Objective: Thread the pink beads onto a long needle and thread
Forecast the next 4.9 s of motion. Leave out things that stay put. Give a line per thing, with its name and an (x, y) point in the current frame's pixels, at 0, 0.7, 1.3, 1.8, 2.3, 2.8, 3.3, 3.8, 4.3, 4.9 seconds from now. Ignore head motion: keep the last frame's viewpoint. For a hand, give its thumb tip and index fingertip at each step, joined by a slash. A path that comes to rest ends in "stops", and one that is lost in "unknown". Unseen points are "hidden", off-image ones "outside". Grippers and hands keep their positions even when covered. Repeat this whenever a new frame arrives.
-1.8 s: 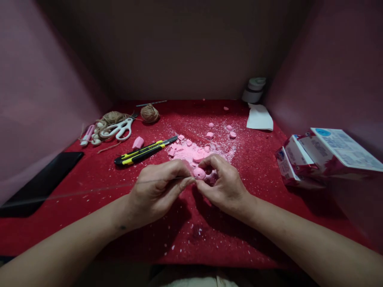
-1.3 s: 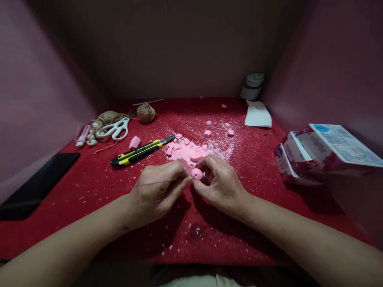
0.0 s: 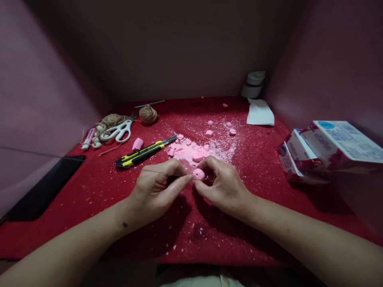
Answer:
long thin metal needle: (90, 162) (157, 172) (147, 165) (103, 168) (84, 122) (94, 154) (152, 170) (102, 161) (144, 168) (99, 152)

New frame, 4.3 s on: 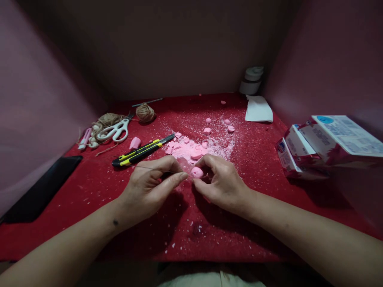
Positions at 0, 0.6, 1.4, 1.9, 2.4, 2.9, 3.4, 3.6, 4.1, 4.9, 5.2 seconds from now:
round pink bead: (197, 172) (196, 175) (196, 175) (196, 176) (199, 174) (197, 175) (196, 177) (196, 176) (196, 178) (193, 184) (193, 183)
long thin metal needle: (141, 167) (92, 151) (93, 163) (102, 214) (103, 235) (103, 201) (101, 198) (97, 189) (97, 177) (139, 104) (127, 93)
left hand: (187, 173)/(182, 183) (193, 176)/(189, 187) (189, 176)/(186, 186) (189, 181)/(185, 190) (184, 180)/(183, 187) (185, 180)/(182, 188) (187, 180)/(185, 186) (179, 176)/(178, 182) (186, 180)/(186, 187) (186, 170)/(180, 177) (186, 170)/(181, 179)
right hand: (199, 176)/(199, 177) (197, 178)/(196, 178) (197, 178)/(196, 177) (198, 180)/(199, 181) (199, 177)/(201, 177) (198, 179)/(199, 179) (197, 181)/(196, 181) (196, 182)/(193, 180) (195, 184)/(191, 181) (195, 187)/(190, 188) (194, 186)/(189, 186)

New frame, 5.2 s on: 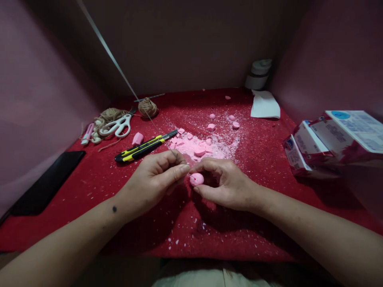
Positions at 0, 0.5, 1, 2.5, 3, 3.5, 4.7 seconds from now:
long thin metal needle: (129, 84) (114, 88) (124, 94) (158, 159) (94, 121) (101, 104) (101, 121)
left hand: (190, 167)/(185, 176) (191, 171)/(190, 179) (193, 167)/(185, 173) (186, 172)/(188, 180) (190, 174)/(189, 179) (192, 169)/(192, 177) (193, 173)/(194, 178)
right hand: (198, 183)/(193, 183) (198, 182)/(192, 180) (200, 178)/(195, 176) (197, 183)/(193, 176) (201, 177)/(195, 175) stops

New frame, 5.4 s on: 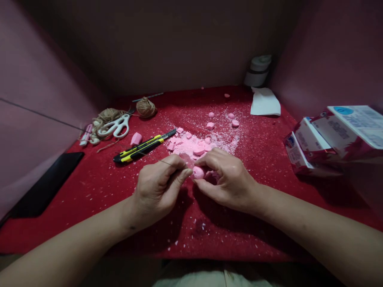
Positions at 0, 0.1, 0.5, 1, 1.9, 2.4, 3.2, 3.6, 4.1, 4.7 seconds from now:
long thin metal needle: (96, 134) (96, 121) (95, 175) (96, 140) (98, 129) (107, 92) (102, 105) (98, 154) (99, 134) (116, 91)

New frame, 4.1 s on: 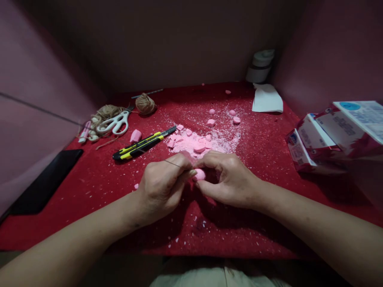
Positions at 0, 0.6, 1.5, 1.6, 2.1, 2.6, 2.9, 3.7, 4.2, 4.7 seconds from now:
round pink bead: (199, 175) (197, 173) (200, 178) (201, 177) (203, 179) (202, 185) (203, 184) (201, 180) stops
long thin metal needle: (96, 129) (113, 84) (116, 198) (97, 214) (102, 197) (99, 211) (99, 173) (95, 98) (100, 112) (99, 146)
left hand: (192, 172)/(193, 178) (186, 163)/(186, 171) (188, 176)/(190, 183) (184, 175)/(188, 182) (187, 178)/(189, 183) (191, 183)/(195, 190) (191, 181)/(193, 185) (188, 169)/(186, 172) (194, 176)/(194, 183) (193, 177)/(192, 184)
right hand: (201, 176)/(197, 178) (198, 178)/(192, 175) (200, 186)/(198, 189) (200, 185)/(196, 186) (202, 187)/(196, 187) (200, 194)/(198, 190) (202, 193)/(198, 190) (201, 191)/(197, 186) stops

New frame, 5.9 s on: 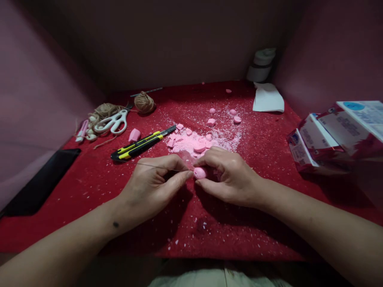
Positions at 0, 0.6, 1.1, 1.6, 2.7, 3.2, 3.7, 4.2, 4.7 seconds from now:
long thin metal needle: (141, 164) (93, 136) (96, 128) (95, 141) (144, 169) (94, 119) (155, 158) (106, 107) (102, 128)
left hand: (193, 173)/(189, 181) (194, 165)/(177, 179) (192, 165)/(177, 177) (194, 165)/(183, 178) (191, 171)/(191, 177) (188, 166)/(185, 172) (191, 169)/(193, 179) (190, 168)/(184, 171) (192, 169)/(195, 177)

